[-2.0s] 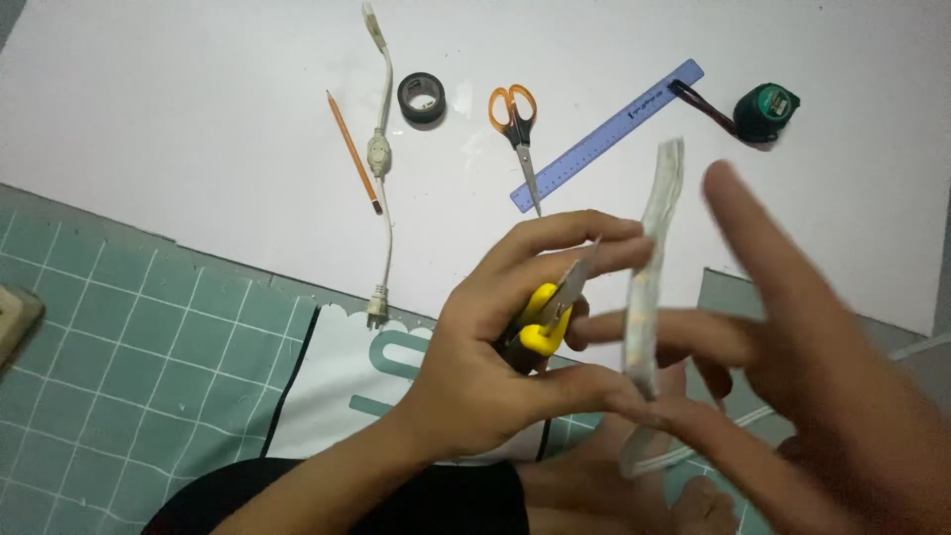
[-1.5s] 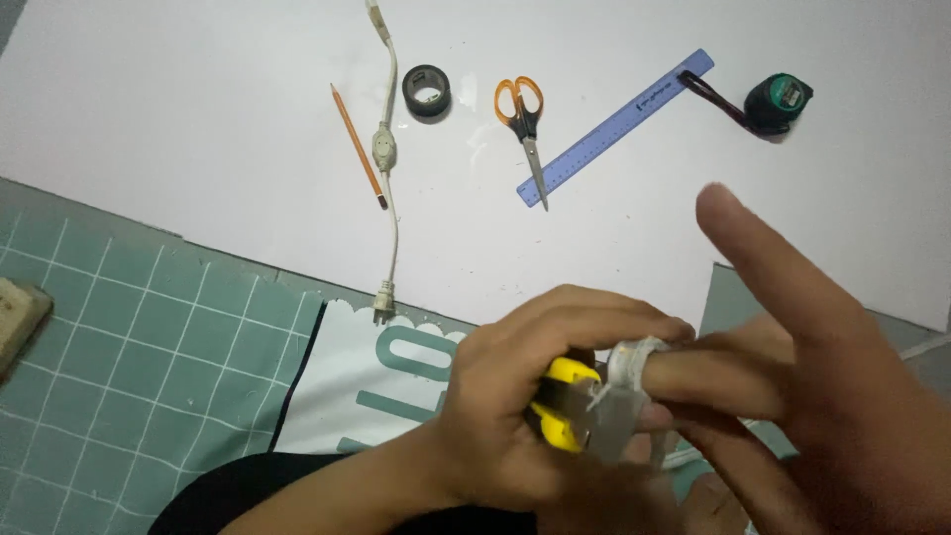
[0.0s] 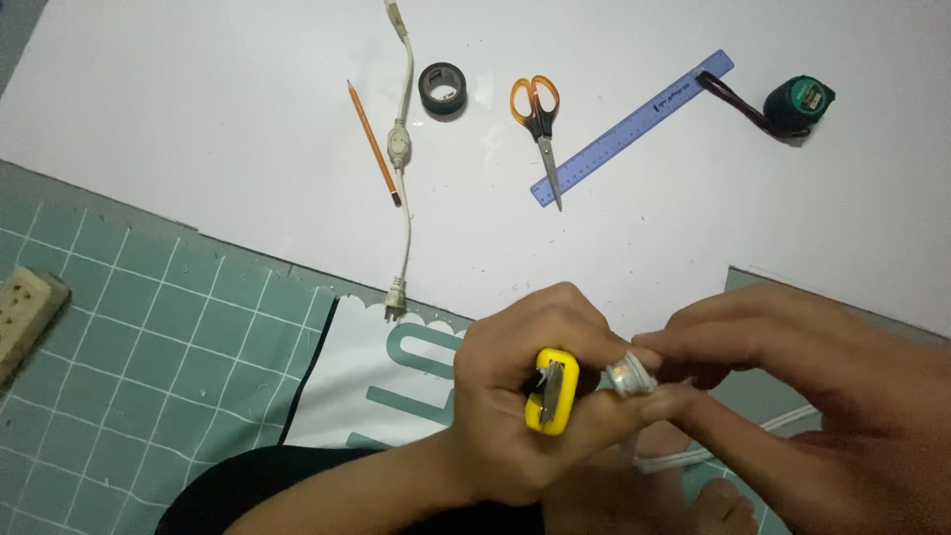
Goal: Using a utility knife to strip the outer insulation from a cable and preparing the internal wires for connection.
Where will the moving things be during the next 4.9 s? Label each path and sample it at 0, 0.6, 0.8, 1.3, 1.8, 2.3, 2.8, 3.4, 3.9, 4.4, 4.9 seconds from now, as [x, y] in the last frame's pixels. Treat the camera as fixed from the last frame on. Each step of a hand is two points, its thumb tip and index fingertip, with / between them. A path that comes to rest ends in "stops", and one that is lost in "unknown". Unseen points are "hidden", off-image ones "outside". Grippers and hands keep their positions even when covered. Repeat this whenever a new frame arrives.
yellow and black utility knife: [551, 391] [531, 334] [525, 303] [532, 287] [540, 281] [532, 294] [579, 362] [524, 294] [546, 310] [547, 344] [534, 368]
flat white translucent cable: [630, 374] [631, 306] [629, 277] [618, 273] [606, 261] [588, 268] [638, 322] [629, 358] [662, 352] [666, 359] [656, 350]
left hand: [655, 408]/[625, 378] [630, 356]/[660, 276] [620, 322]/[640, 252] [595, 275]/[634, 270] [612, 285]/[629, 254] [584, 266]/[610, 283] [646, 357]/[622, 370] [596, 325]/[602, 340] [630, 360]/[623, 347] [633, 396]/[598, 339] [627, 413]/[572, 350]
right hand: [660, 428]/[650, 371] [689, 402]/[665, 314] [707, 369]/[685, 321] [786, 233]/[770, 200] [766, 233]/[756, 193] [733, 270]/[735, 234] [736, 274]/[755, 211] [704, 364]/[694, 327] [699, 389]/[735, 333] [679, 360]/[708, 347] [646, 427]/[649, 289]

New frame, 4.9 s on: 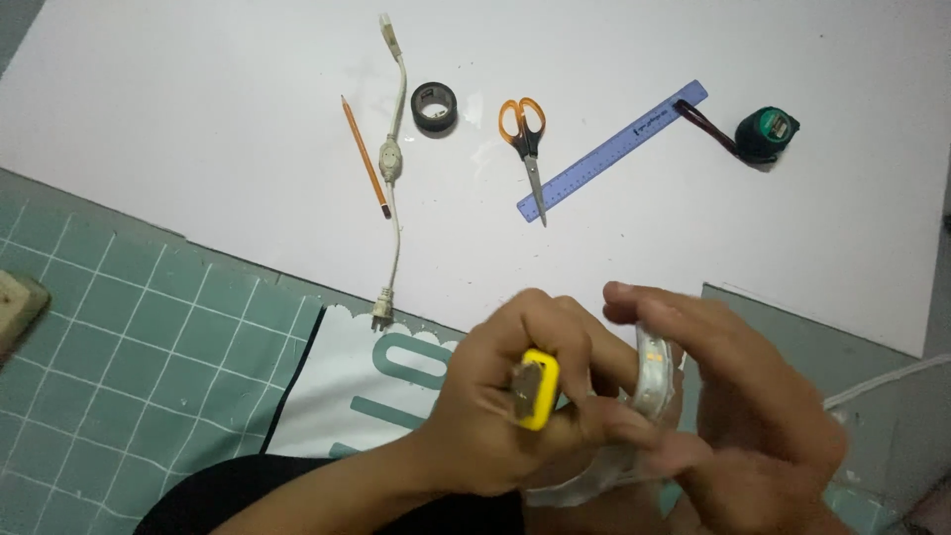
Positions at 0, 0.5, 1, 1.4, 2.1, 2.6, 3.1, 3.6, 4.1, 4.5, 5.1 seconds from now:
yellow and black utility knife: [535, 389] [527, 360] [527, 359] [536, 377] [541, 364] [546, 368] [547, 368] [538, 356] [561, 342] [615, 403] [589, 400]
flat white translucent cable: [651, 374] [651, 393] [656, 392] [642, 406] [642, 402] [643, 407] [648, 407] [647, 391] [657, 380] [676, 355] [660, 365]
left hand: [623, 434]/[572, 373] [623, 441]/[571, 366] [624, 445]/[632, 351] [638, 443]/[638, 383] [638, 440]/[632, 377] [648, 458]/[639, 388] [641, 453]/[637, 379] [622, 398]/[620, 377] [636, 375]/[635, 363] [682, 430]/[686, 295] [649, 422]/[685, 285]
right hand: [640, 448]/[643, 315] [643, 449]/[649, 344] [686, 433]/[653, 354] [675, 445]/[647, 377] [666, 435]/[625, 375] [658, 433]/[629, 377] [660, 445]/[636, 373] [688, 424]/[640, 380] [678, 417]/[665, 398] [703, 412]/[664, 374] [701, 438]/[661, 376]

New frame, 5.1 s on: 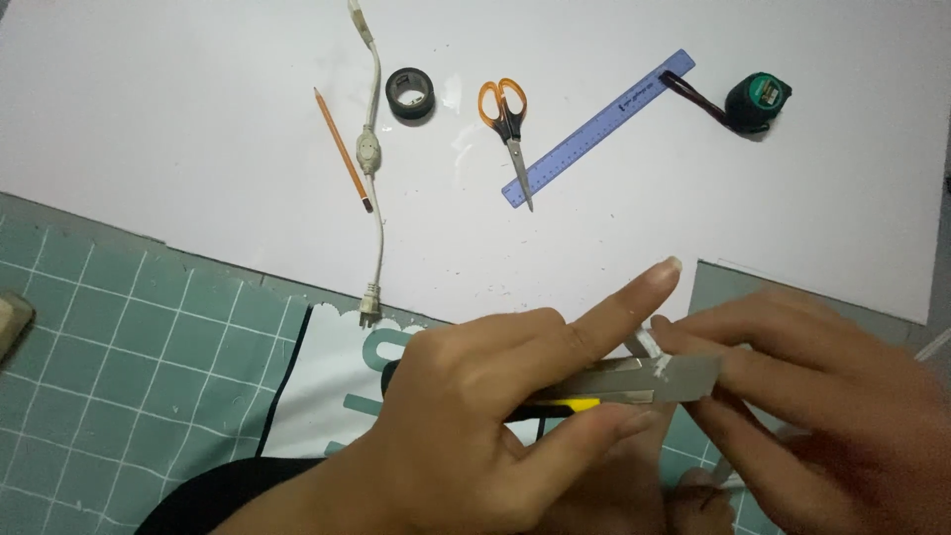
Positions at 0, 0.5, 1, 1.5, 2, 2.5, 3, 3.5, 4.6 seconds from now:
yellow and black utility knife: [565, 398] [569, 404] [560, 411] [539, 325] [546, 342] [557, 358] [558, 356] [549, 344] [510, 386]
flat white translucent cable: [652, 349] [655, 355] [665, 331] [661, 354] [647, 385] [646, 394] [645, 397] [645, 390] [643, 380]
left hand: [630, 419]/[665, 269] [643, 419]/[668, 295] [640, 410]/[667, 294] [584, 339]/[624, 246] [612, 364]/[616, 370] [609, 354]/[625, 360] [606, 360]/[627, 367] [614, 365]/[613, 371] [587, 404]/[635, 336]
right hand: [699, 424]/[654, 361] [668, 418]/[657, 387] [663, 398]/[666, 367] [657, 395]/[652, 354] [658, 433]/[640, 397] [673, 430]/[625, 425] [683, 428]/[621, 418] [668, 418]/[641, 413] [696, 414]/[635, 355]

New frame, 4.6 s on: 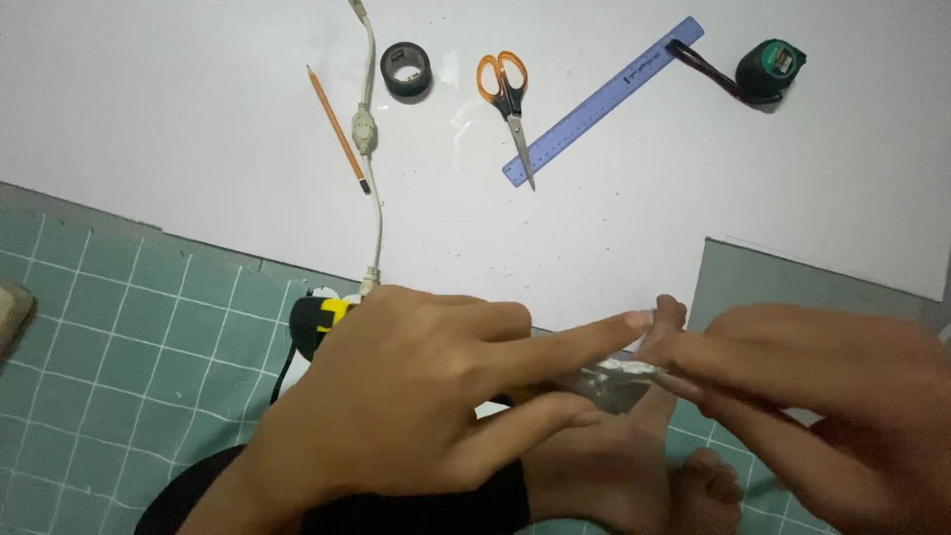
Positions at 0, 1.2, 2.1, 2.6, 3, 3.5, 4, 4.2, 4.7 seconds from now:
yellow and black utility knife: [498, 383] [532, 392] [542, 383] [541, 392] [546, 396] [546, 383] [552, 370] [555, 365] [473, 337]
flat white translucent cable: [642, 372] [644, 345] [634, 324] [643, 334] [645, 333] [632, 319] [624, 307] [628, 303] [692, 307]
left hand: [579, 402]/[631, 329] [619, 408]/[602, 270] [630, 383]/[623, 279] [634, 398]/[619, 235] [637, 396]/[628, 272] [627, 374]/[616, 275] [626, 347]/[621, 275] [621, 358]/[636, 289] [491, 226]/[582, 196]
right hand: [698, 407]/[634, 346] [661, 445]/[635, 342] [663, 404]/[645, 325] [646, 417]/[643, 338] [646, 412]/[641, 404] [671, 391]/[650, 329] [665, 384]/[662, 344] [681, 378]/[682, 346] [697, 347]/[729, 320]

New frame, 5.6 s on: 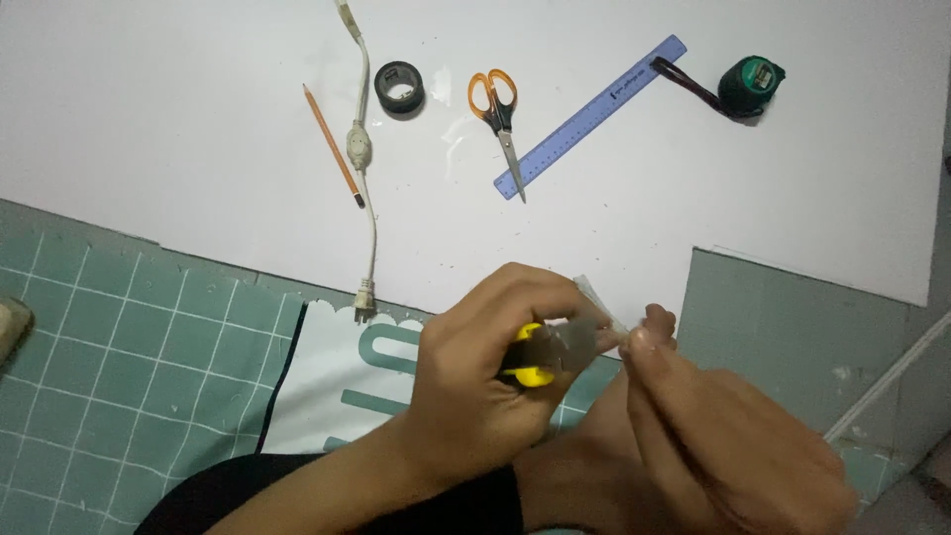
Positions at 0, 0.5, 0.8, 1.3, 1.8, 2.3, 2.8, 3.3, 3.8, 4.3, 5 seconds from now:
yellow and black utility knife: [529, 354] [551, 344] [432, 243] [351, 216] [375, 232] [315, 332] stops
flat white translucent cable: [614, 324] [610, 315] [602, 309] [771, 418] [748, 405] [699, 377] [790, 358] [796, 374] [783, 391] [810, 417] outside
dark gray cloth: hidden outside outside outside outside outside outside outside [411, 169] [674, 189] [543, 230]
left hand: [610, 354]/[590, 323] [566, 329]/[576, 308] [458, 213]/[459, 220] [374, 217]/[351, 184] [383, 224]/[341, 172] [312, 170]/[254, 125] [910, 183]/outside outside [461, 238]/[453, 212] [717, 274]/[696, 231] [533, 291]/[571, 226]
right hand: [633, 371]/[631, 339] [632, 362]/[623, 351] [620, 350]/[633, 319] [776, 257]/[766, 245] [771, 274]/[747, 280] [765, 313]/[749, 288] [920, 330]/[902, 306] [950, 353]/[934, 327] outside outside [868, 378]/[877, 390]

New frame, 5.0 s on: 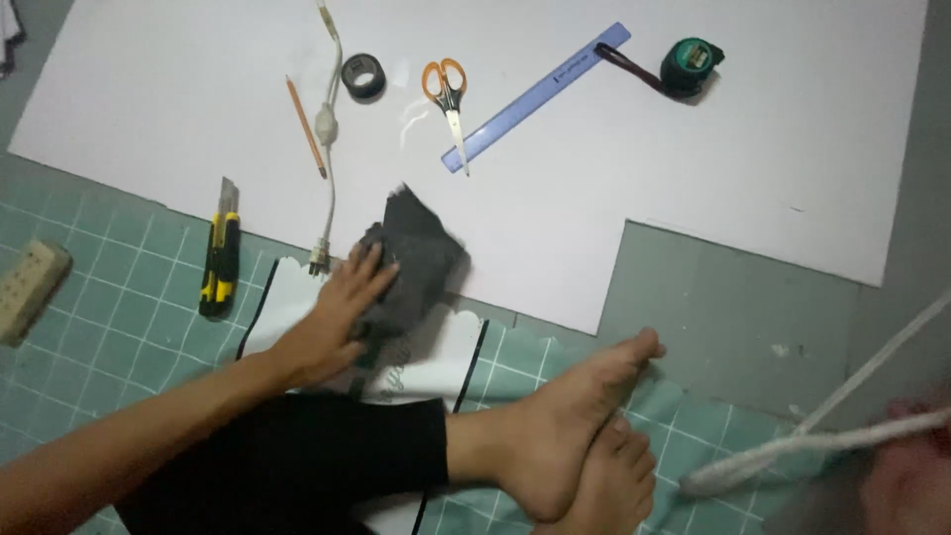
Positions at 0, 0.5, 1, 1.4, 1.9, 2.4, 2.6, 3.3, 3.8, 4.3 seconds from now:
flat white translucent cable: [780, 446] [725, 424] [718, 440] [693, 427] [661, 405] [720, 425] [680, 430] [500, 375] [584, 263] [389, 293]
dark gray cloth: [410, 270] [583, 307] [748, 335] [553, 177] [519, 243] [862, 144] [819, 168] [819, 168] hidden hidden
left hand: [370, 316]/[386, 254] [570, 378]/[567, 322] [710, 346]/[699, 362] [501, 237]/[518, 203] [438, 284]/[473, 232] [824, 207]/[799, 159] [682, 253]/[681, 245] [316, 262]/[324, 243] [247, 222]/[247, 209] [270, 243]/[308, 247]
right hand: [705, 373]/[713, 383] [896, 379]/[882, 360] [896, 370]/[884, 355] [769, 340]/[762, 335] [739, 331]/[743, 312] [765, 340]/[768, 320] [724, 329]/[736, 297] [439, 300]/[444, 258] [527, 242]/[534, 230] [322, 277]/[350, 312]

